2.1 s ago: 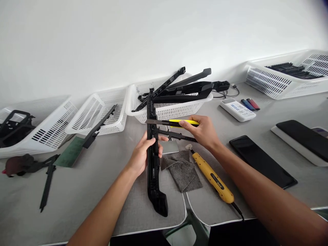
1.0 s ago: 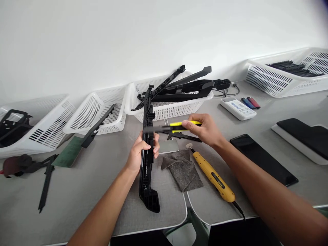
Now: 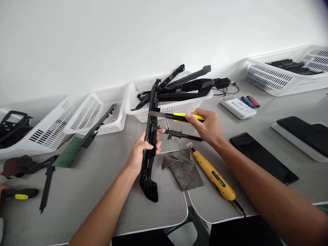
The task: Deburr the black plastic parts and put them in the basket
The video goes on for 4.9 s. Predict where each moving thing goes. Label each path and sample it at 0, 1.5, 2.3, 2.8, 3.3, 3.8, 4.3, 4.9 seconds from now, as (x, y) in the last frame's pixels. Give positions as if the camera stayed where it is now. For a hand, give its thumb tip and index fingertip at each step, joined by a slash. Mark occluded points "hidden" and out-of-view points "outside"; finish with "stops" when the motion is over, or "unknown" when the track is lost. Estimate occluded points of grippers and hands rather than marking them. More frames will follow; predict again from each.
yellow utility knife: (178, 117) (182, 116) (185, 107) (184, 111) (183, 113) (172, 131) (168, 132) (179, 116)
left hand: (154, 147)/(159, 132) (155, 143)/(153, 128) (155, 140)/(153, 132) (154, 140)/(154, 133) (153, 139)/(151, 133) (152, 138)/(149, 133) (151, 138)/(149, 133) (154, 138)/(153, 130)
right hand: (183, 114)/(193, 124) (189, 111)/(198, 123) (187, 112)/(183, 104) (187, 113)/(184, 114) (190, 111)/(189, 118) (176, 132)/(176, 137) (177, 137)/(168, 131) (186, 119)/(184, 122)

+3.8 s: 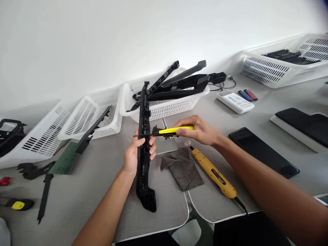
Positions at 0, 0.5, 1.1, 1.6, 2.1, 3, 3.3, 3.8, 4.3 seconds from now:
long black plastic trim part: (143, 142) (143, 143) (145, 143) (145, 143) (145, 132) (147, 117) stops
yellow utility knife: (169, 131) (165, 133) (175, 115) (172, 122) (167, 129) (172, 114) (170, 133) (168, 129) (170, 123)
left hand: (148, 140)/(146, 135) (147, 139)/(146, 134) (151, 140)/(150, 131) (149, 139)/(148, 131) (144, 132)/(148, 131) (142, 130)/(149, 130) (122, 129)/(146, 131) (130, 127)/(144, 133) (134, 128)/(146, 132)
right hand: (173, 132)/(174, 137) (174, 136)/(165, 131) (183, 118)/(182, 121) (180, 125)/(178, 123) (174, 131)/(171, 131) (178, 118)/(176, 118) (176, 133)/(175, 133) (176, 124)/(177, 131) (177, 115)/(178, 129)

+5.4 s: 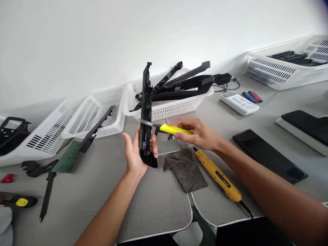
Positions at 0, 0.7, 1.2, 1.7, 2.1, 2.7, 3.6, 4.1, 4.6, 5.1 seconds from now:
long black plastic trim part: (146, 115) (139, 114) (137, 114) (137, 113) (136, 112) (134, 113) (128, 115) (133, 113) (133, 113) (144, 113)
yellow utility knife: (169, 129) (165, 132) (163, 140) (164, 135) (165, 138) (164, 138) (165, 148) (165, 131) (168, 143) (172, 122)
left hand: (122, 129)/(148, 131) (133, 129)/(144, 131) (131, 129)/(142, 130) (133, 131)/(141, 130) (133, 130)/(140, 129) (131, 130)/(140, 127) (127, 129)/(134, 127) (134, 130)/(140, 128) (132, 130)/(140, 128) (142, 132)/(148, 131)
right hand: (174, 136)/(168, 130) (175, 132)/(170, 135) (172, 145)/(162, 139) (174, 142)/(165, 135) (175, 143)/(166, 136) (177, 145)/(166, 137) (176, 150)/(167, 146) (176, 139)/(167, 131) (178, 144)/(169, 142) (178, 122)/(183, 134)

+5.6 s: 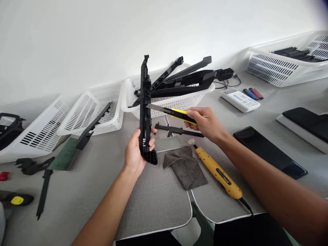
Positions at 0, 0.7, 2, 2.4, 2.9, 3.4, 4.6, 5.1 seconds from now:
long black plastic trim part: (146, 111) (148, 112) (150, 115) (152, 115) (151, 117) (150, 116) (140, 117) (134, 117)
yellow utility knife: (175, 113) (176, 112) (177, 110) (175, 113) (171, 115) (169, 122) (163, 131) (165, 139)
left hand: (142, 128)/(149, 129) (150, 130)/(151, 133) (155, 130)/(158, 129) (157, 131)/(159, 129) (153, 129)/(159, 129) (146, 126)/(156, 130) (128, 123)/(148, 126) (129, 125)/(142, 122)
right hand: (182, 114)/(187, 125) (183, 112)/(186, 124) (184, 111)/(185, 121) (182, 113)/(183, 120) (180, 123)/(173, 114) (179, 129)/(169, 122) (177, 140)/(164, 131) (178, 144)/(164, 136)

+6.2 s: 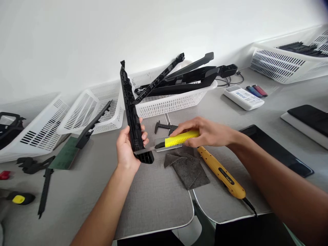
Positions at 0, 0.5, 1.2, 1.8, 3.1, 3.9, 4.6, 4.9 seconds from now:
long black plastic trim part: (132, 115) (133, 115) (138, 116) (140, 117) (145, 121) (148, 128) (151, 126) (153, 127)
yellow utility knife: (170, 142) (170, 144) (174, 142) (170, 130) (171, 119) (174, 113) stops
left hand: (129, 125)/(141, 119) (131, 125)/(144, 120) (137, 125)/(147, 122) (138, 125)/(148, 127) (145, 127)/(155, 125) (151, 131)/(158, 123) (159, 131)/(162, 126) (161, 134)/(158, 137)
right hand: (184, 146)/(170, 140) (184, 147)/(171, 142) (187, 142)/(173, 143) (180, 129)/(179, 137) (181, 118)/(180, 125) (184, 114)/(180, 119) (180, 121)/(171, 111) (181, 119)/(172, 110)

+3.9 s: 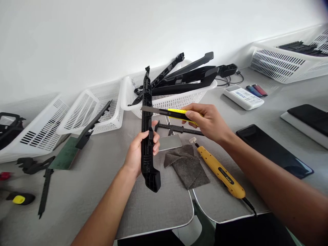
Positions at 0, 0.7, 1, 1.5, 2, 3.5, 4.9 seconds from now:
long black plastic trim part: (147, 128) (150, 126) (152, 127) (150, 129) (136, 126) (143, 158) (141, 150)
yellow utility knife: (173, 113) (171, 111) (172, 111) (171, 119) (165, 131) (169, 126) (166, 129)
left hand: (151, 131)/(157, 123) (158, 131)/(162, 126) (161, 134)/(158, 137) (158, 137)/(155, 123) (110, 121)/(137, 119) (130, 119)/(144, 131) (143, 125)/(142, 122)
right hand: (183, 114)/(179, 119) (179, 121)/(170, 111) (180, 119)/(172, 110) (179, 124)/(169, 117) (178, 135)/(163, 131) (178, 131)/(167, 127) (178, 140)/(160, 140)

